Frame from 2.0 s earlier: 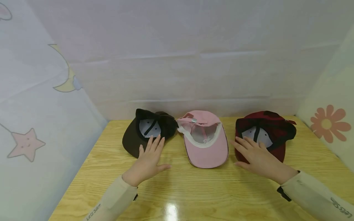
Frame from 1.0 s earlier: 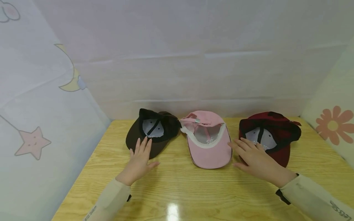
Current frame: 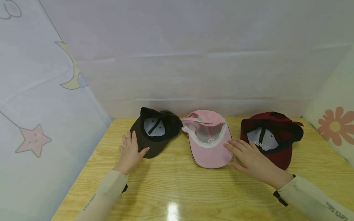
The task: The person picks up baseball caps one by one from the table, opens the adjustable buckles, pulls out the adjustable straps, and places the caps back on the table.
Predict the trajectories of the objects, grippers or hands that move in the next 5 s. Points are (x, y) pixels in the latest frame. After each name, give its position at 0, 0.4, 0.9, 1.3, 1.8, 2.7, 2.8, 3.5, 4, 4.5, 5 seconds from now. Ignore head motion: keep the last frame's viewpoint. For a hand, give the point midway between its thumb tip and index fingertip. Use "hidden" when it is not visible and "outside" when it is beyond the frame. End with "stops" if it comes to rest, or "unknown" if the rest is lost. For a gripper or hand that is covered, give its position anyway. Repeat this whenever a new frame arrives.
dark brown baseball cap: (154, 131) (154, 131) (154, 131) (154, 132) (153, 132) (155, 133) (155, 133) (153, 132) (157, 133) (164, 132) (170, 134)
left hand: (143, 140) (139, 138) (137, 133) (135, 133) (134, 135) (140, 140) (140, 140) (136, 141) (139, 143) (145, 143) (151, 144)

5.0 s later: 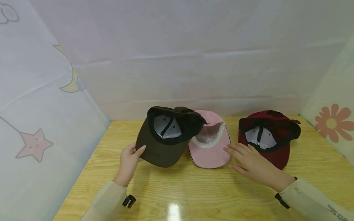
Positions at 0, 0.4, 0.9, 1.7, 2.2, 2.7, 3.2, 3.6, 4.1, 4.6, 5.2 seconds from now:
dark brown baseball cap: (168, 134) (170, 135) (175, 136) (180, 138) (183, 141) (185, 142) (189, 143) (193, 144) (195, 146) (198, 148) (200, 148)
left hand: (149, 145) (151, 146) (154, 148) (158, 150) (160, 153) (162, 155) (165, 155) (168, 156) (172, 160) (179, 165) (183, 170)
right hand: (233, 159) (232, 159) (232, 158) (231, 154) (235, 153) (238, 147) (237, 139) (236, 138) (237, 140) (238, 133) (237, 127)

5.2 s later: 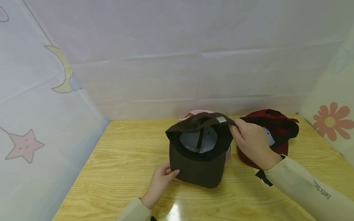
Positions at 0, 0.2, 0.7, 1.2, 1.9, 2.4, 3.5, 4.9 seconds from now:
dark brown baseball cap: (200, 148) (212, 149) (215, 145) (216, 145) (218, 148) (216, 151) (221, 155) (221, 149)
left hand: (183, 170) (183, 170) (183, 163) (191, 148) (208, 132) (208, 125) (212, 129) (213, 143)
right hand: (236, 127) (236, 125) (235, 121) (234, 120) (231, 120) (230, 121) (228, 120) (232, 123)

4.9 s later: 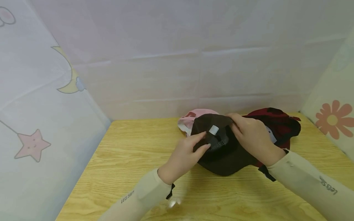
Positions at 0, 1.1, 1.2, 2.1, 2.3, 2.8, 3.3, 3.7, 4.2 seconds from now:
dark brown baseball cap: (221, 145) (222, 150) (222, 151) (220, 155) (220, 157) (220, 159) (220, 161) stops
left hand: (214, 140) (219, 138) (219, 140) (220, 143) (219, 145) (216, 142) (214, 144) (213, 148) (212, 147)
right hand: (233, 120) (229, 123) (229, 123) (225, 126) (224, 127) (221, 125) (219, 129) (219, 131) (218, 132)

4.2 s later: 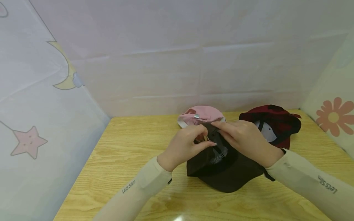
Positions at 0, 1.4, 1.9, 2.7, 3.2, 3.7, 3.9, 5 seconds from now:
dark brown baseball cap: (222, 160) (222, 158) (222, 155) (221, 155) (215, 159) (216, 162) (215, 163) (216, 171)
left hand: (213, 144) (210, 143) (210, 140) (209, 137) (206, 134) (205, 135) (206, 134) (209, 137)
right hand: (220, 128) (223, 124) (224, 122) (224, 122) (221, 126) (224, 128) (224, 127) (231, 133)

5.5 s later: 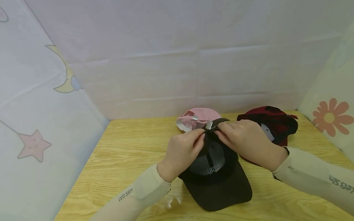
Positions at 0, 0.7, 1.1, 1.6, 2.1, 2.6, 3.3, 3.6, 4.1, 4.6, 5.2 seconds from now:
dark brown baseball cap: (214, 171) (216, 175) (216, 175) (217, 175) (218, 175) (220, 176) stops
right hand: (224, 134) (228, 135) (227, 137) (227, 136) (229, 136) (230, 138) (230, 138) (230, 139) (233, 139) unknown

